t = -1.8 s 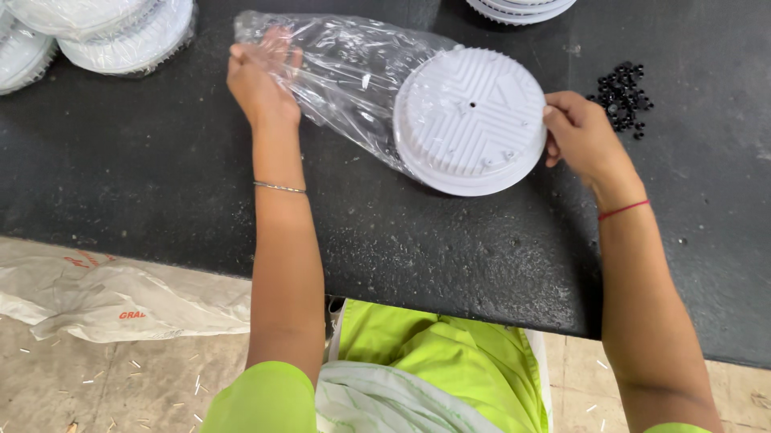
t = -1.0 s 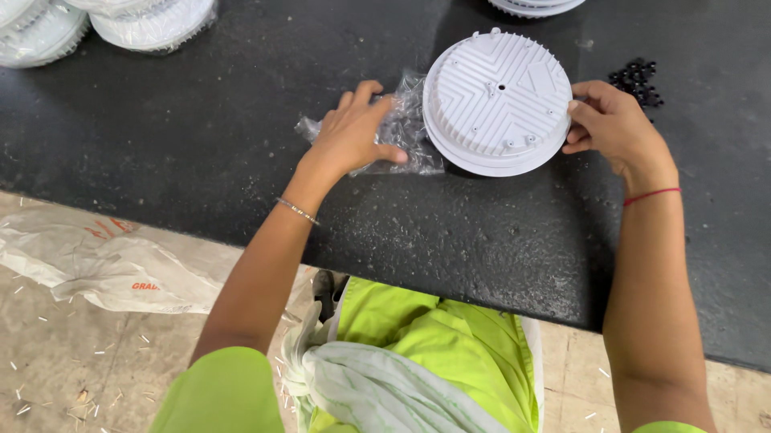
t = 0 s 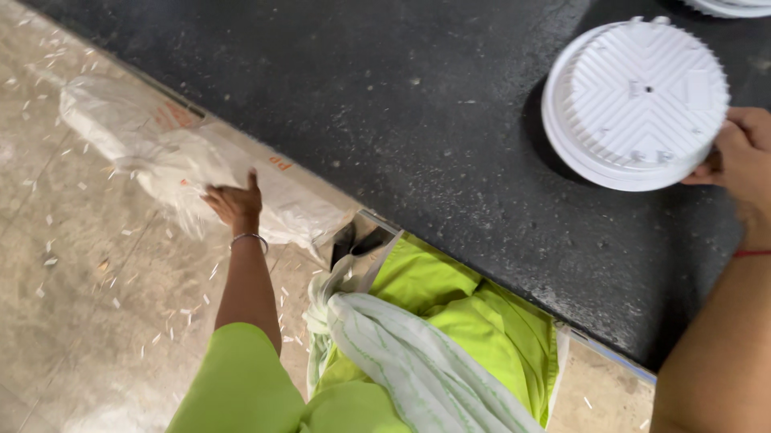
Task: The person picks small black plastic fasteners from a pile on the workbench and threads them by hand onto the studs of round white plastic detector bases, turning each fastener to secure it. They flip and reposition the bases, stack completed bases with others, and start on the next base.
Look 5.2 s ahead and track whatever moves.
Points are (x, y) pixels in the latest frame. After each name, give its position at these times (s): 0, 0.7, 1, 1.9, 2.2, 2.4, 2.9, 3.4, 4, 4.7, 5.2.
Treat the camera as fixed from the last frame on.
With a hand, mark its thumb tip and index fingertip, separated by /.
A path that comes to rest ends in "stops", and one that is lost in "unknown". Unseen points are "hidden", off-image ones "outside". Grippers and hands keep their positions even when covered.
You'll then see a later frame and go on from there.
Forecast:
round white ribbed base: (642, 97) (611, 102) (608, 102) (606, 102) (610, 105) (613, 103) (619, 104) (611, 113) (602, 137) (615, 135) (619, 131)
round white ribbed base: (630, 115) (596, 118) (593, 117) (593, 116) (597, 119) (602, 120) (608, 119) hidden hidden hidden hidden
small black plastic fastener: hidden hidden hidden hidden hidden hidden hidden hidden hidden (744, 130) (661, 110)
left hand: (255, 155)/(203, 176) (299, 154)/(288, 155) (290, 164)/(298, 164) (162, 134)/(106, 135) (92, 32)/(92, 4) outside (580, 83)/(579, 30) (562, 50)/(567, 38) (556, 66)/(571, 55) (572, 61)/(581, 41) (589, 52)/(589, 37)
right hand: (715, 122)/(686, 129) (703, 122)/(678, 121) (698, 123)/(675, 121) (697, 125)/(682, 123) (700, 127)/(687, 123) (705, 132)/(699, 120) (702, 138)/(707, 112) (708, 143)/(705, 117) outside (752, 136)/(766, 129) (672, 115)/(680, 103)

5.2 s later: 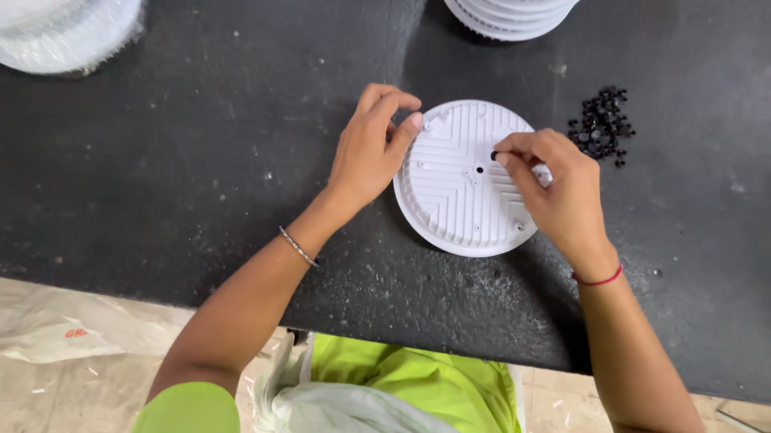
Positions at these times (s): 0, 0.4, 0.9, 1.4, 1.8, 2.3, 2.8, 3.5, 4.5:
round white ribbed base: (471, 177) (474, 174) (472, 175) (473, 173) (472, 174) (471, 175) (470, 175) (469, 175) (511, 196)
small black plastic fastener: (494, 155) (483, 167) (482, 168) (482, 169) (482, 168) (481, 169) (480, 170) (482, 171) (522, 189)
left hand: (418, 117)/(413, 103) (420, 119)/(414, 104) (421, 117)/(414, 103) (421, 118)/(414, 106) (421, 119)/(414, 107) (420, 119)/(413, 107) (419, 117)/(414, 105) (422, 115)/(417, 102) (431, 142)/(427, 137)
right hand: (505, 157)/(506, 147) (496, 165)/(486, 157) (494, 177)/(488, 159) (494, 175)/(486, 160) (496, 172)/(488, 157) (495, 178)/(484, 162) (506, 181)/(489, 168) (482, 191)/(489, 182) (604, 239)/(572, 216)

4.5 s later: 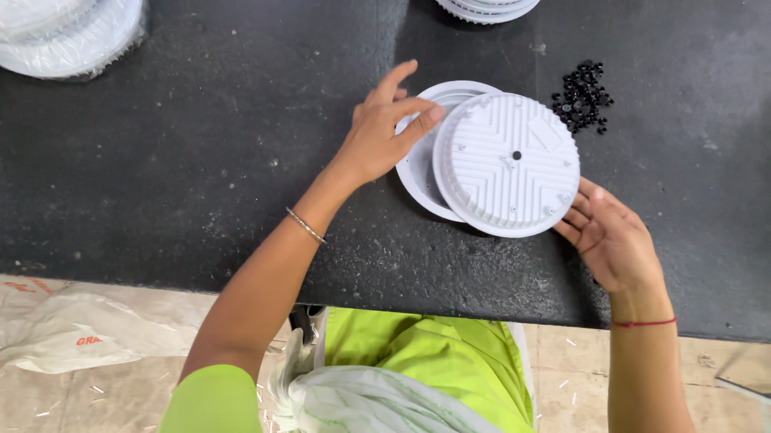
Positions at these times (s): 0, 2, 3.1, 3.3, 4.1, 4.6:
round white ribbed base: (507, 164) (483, 10) (483, 10) (483, 10) (483, 10) hidden
round white ribbed base: (448, 149) (448, 149) (478, 143) (483, 139) (478, 114) (457, 142)
left hand: (431, 112)/(427, 111) (374, 72)/(372, 67) (395, 135)/(411, 124) (395, 134)/(414, 123) (399, 104)/(404, 87) (400, 116)/(396, 104)

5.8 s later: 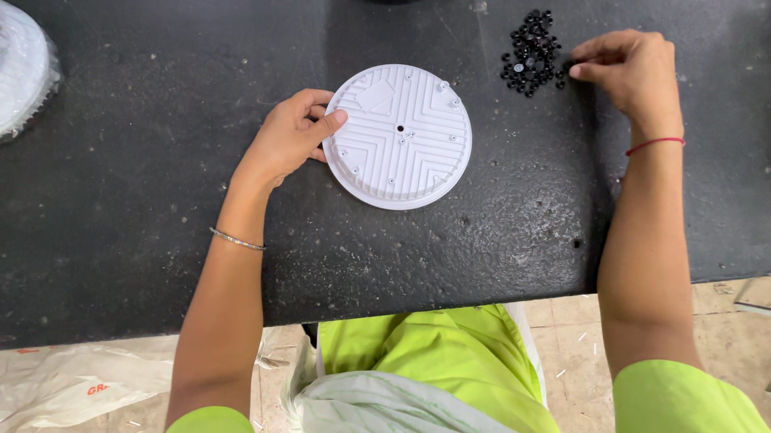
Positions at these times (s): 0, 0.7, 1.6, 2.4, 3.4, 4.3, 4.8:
small black plastic fastener: (569, 66) (427, 96) (406, 122) (406, 123) (403, 123) (404, 124) hidden
left hand: (341, 113)/(338, 100) (351, 111)/(344, 101) stops
right hand: (581, 74)/(582, 55) (440, 106)/(435, 90) (418, 130)/(406, 111) (434, 126)/(406, 119) (436, 126)/(409, 116) (435, 128)/(407, 123) (453, 119)/(413, 126)

